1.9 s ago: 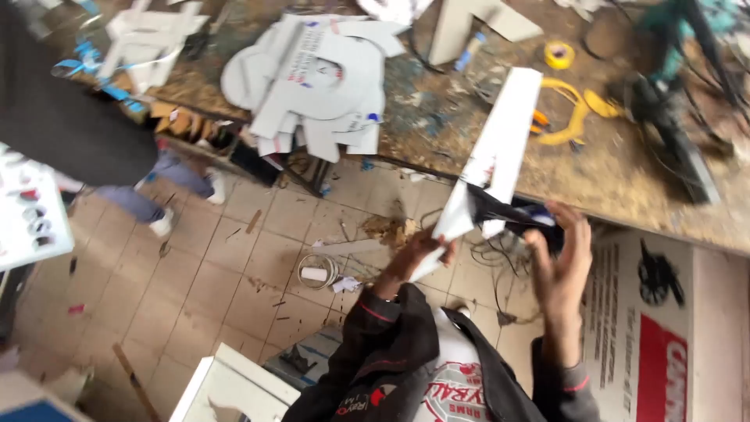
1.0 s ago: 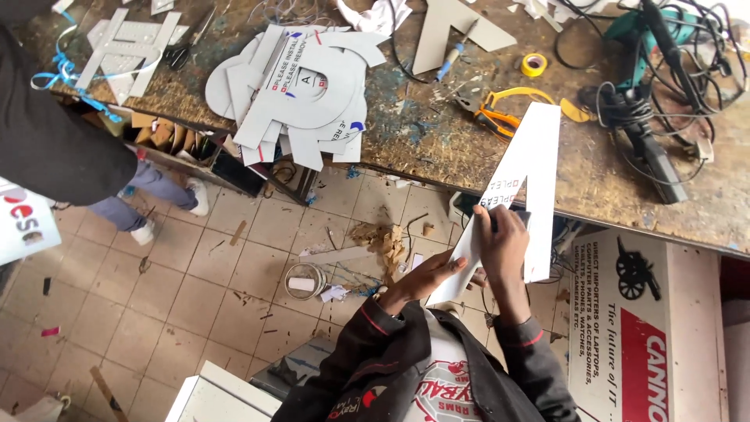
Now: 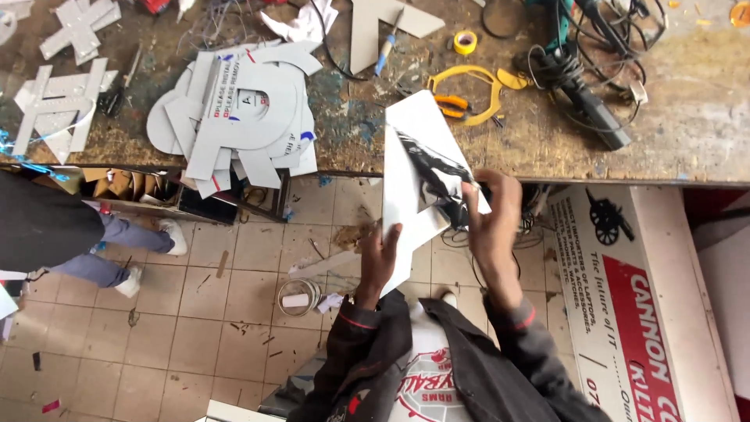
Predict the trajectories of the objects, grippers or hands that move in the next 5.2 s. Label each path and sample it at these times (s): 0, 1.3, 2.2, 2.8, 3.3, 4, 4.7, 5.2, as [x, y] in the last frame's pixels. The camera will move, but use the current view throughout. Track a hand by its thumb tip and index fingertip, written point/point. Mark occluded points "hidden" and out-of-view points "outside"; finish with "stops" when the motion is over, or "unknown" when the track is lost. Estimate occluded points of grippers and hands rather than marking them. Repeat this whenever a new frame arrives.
white cut-out letter A: [422, 178] [359, 207] [398, 235] [327, 232] [321, 232] [325, 263] [338, 239] [331, 230]
black-backed protective film: [441, 182] [432, 199] [439, 259] [525, 251] [445, 313] hidden hidden hidden
left hand: [400, 225]/[397, 242] [320, 220]/[330, 219] [368, 215]/[359, 218] [286, 232]/[304, 232] [260, 254]/[272, 233] [279, 328]/[296, 284] [300, 282]/[315, 253] [293, 261]/[302, 240]
right hand: [463, 184]/[478, 173] [497, 205]/[511, 205] [442, 245]/[460, 261] [539, 227]/[550, 208] [443, 295]/[440, 299] [419, 261]/[415, 266] [444, 244]/[436, 229] [429, 265]/[433, 250]

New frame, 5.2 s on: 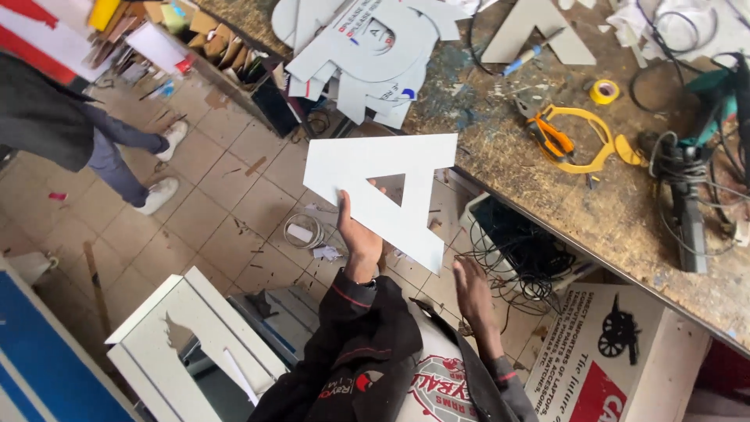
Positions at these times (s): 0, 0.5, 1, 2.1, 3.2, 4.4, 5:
white cut-out letter A: [387, 185] [433, 234] [426, 244] outside [380, 92] outside outside
left hand: [342, 191]/[355, 179] [386, 222]/[400, 215] [372, 196]/[386, 213] [309, 165]/[319, 170] [332, 137]/[339, 133] [319, 88]/[313, 62] [318, 68]/[323, 48]
right hand: [449, 267]/[457, 257] [469, 271]/[462, 265] [414, 315]/[430, 320] [355, 22]/[352, 23] [334, 134]/[337, 130] [310, 109]/[328, 111] [308, 84]/[324, 95]

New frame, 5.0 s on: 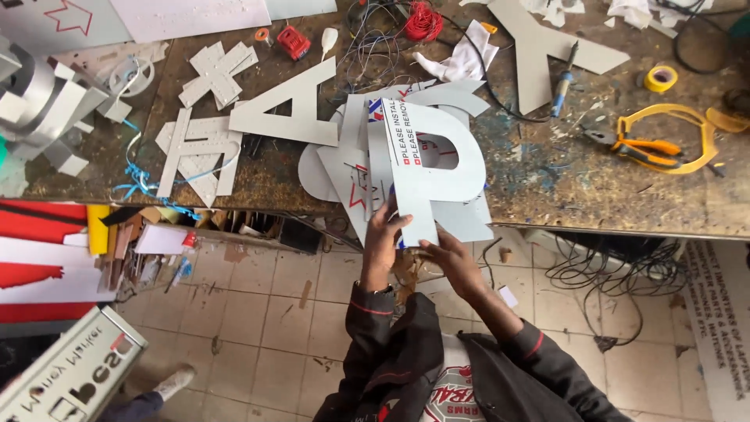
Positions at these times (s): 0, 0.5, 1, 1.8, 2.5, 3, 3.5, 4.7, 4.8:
white cut-out letter P: [424, 158] [598, 164] [673, 167] [674, 171] [634, 163] [622, 170] [616, 180] stops
left hand: [414, 218]/[398, 192] [569, 213]/[605, 232] [641, 230]/[665, 249] [641, 238]/[649, 244] [608, 225]/[629, 241] [602, 235]/[609, 239] [587, 240]/[586, 223] [592, 241]/[595, 227] [594, 242]/[598, 230]
right hand: [415, 238]/[421, 232] [591, 292]/[597, 289] [618, 306]/[621, 300] [605, 304]/[607, 300] [597, 297]/[594, 291] [587, 302]/[586, 300] [599, 305]/[598, 299] [585, 305]/[588, 300] [590, 299]/[592, 295]

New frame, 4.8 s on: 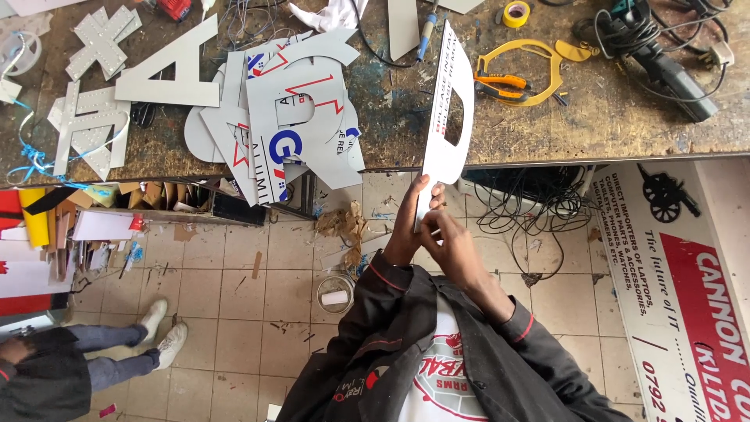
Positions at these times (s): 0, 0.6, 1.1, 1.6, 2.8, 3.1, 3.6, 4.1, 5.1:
white cut-out letter P: [448, 120] [446, 121] [448, 121] [438, 124] [404, 140] [420, 130] [449, 151] [465, 159] [470, 192]
black-backed protective film: hidden hidden hidden hidden [404, 195] [418, 194] [431, 192] [502, 162] [453, 182]
left hand: [427, 176]/[437, 165] [424, 169]/[435, 179] [429, 176]/[438, 165] [417, 171]/[435, 184] [394, 206]/[394, 200] [409, 195]/[404, 172] [413, 203]/[415, 217] [411, 208]/[410, 225] [442, 201]/[438, 201]
right hand: [421, 228]/[423, 224] [416, 234]/[418, 229] [416, 236]/[419, 231] [420, 229]/[421, 219] [592, 171]/[590, 171] [414, 216]/[426, 181] [445, 191]/[446, 197] [549, 180]/[555, 189] [444, 199]/[441, 192]

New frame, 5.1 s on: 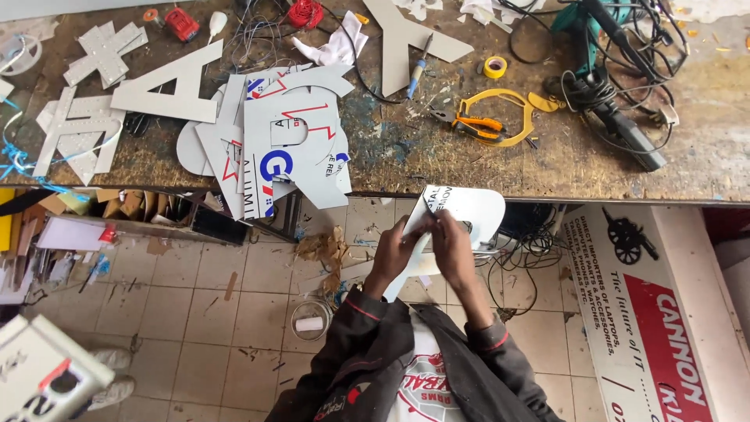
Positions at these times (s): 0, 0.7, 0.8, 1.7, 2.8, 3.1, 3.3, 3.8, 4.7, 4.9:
white cut-out letter P: [451, 223] [379, 200] [405, 214] [310, 176] [207, 91] stops
black-backed protective film: [436, 211] [454, 190] [462, 209] [414, 240] [351, 241] [344, 234] [374, 237] [443, 319] [465, 273] [468, 274]
cut-out letter R with blue and red print: [291, 144] [291, 144] [291, 144] [291, 144] [281, 137] [282, 137] [301, 150] [397, 164] [495, 172] [502, 172]
left hand: [425, 228]/[421, 228] [372, 209]/[367, 212] [383, 221]/[379, 225] [274, 189]/[264, 196] [324, 197]/[326, 215] [309, 188]/[319, 199] [324, 216]/[343, 209] [373, 221]/[397, 216] [472, 227]/[463, 205] [471, 223]/[468, 206]
right hand: [426, 226]/[424, 219] [489, 221]/[526, 206] [467, 217]/[505, 193] [428, 271]/[431, 281] [351, 207]/[355, 215] [358, 201]/[361, 211] [390, 204]/[392, 214] [447, 298]/[440, 302] [446, 265]/[447, 261] [444, 266]/[446, 262]

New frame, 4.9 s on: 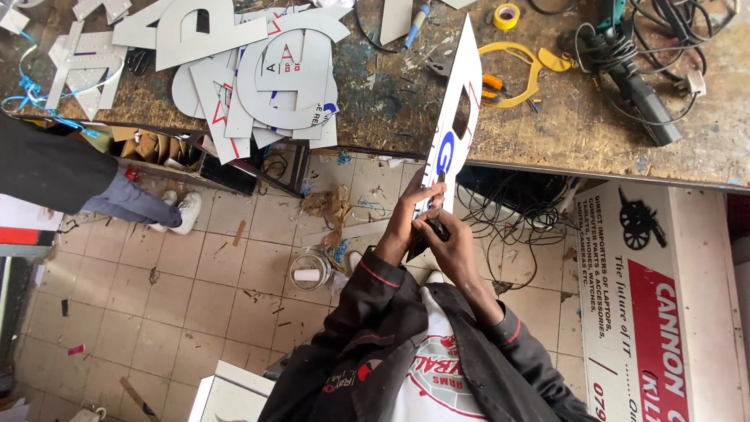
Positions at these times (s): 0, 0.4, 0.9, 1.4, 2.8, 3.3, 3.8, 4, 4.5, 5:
left hand: [438, 183]/[442, 167] [423, 163]/[448, 185] [430, 167]/[449, 189] [423, 162]/[447, 183] [426, 164]/[443, 180] [426, 164]/[448, 185] [427, 165]/[449, 187] [427, 167]/[449, 188] [425, 166]/[446, 182] [422, 167]/[447, 182]

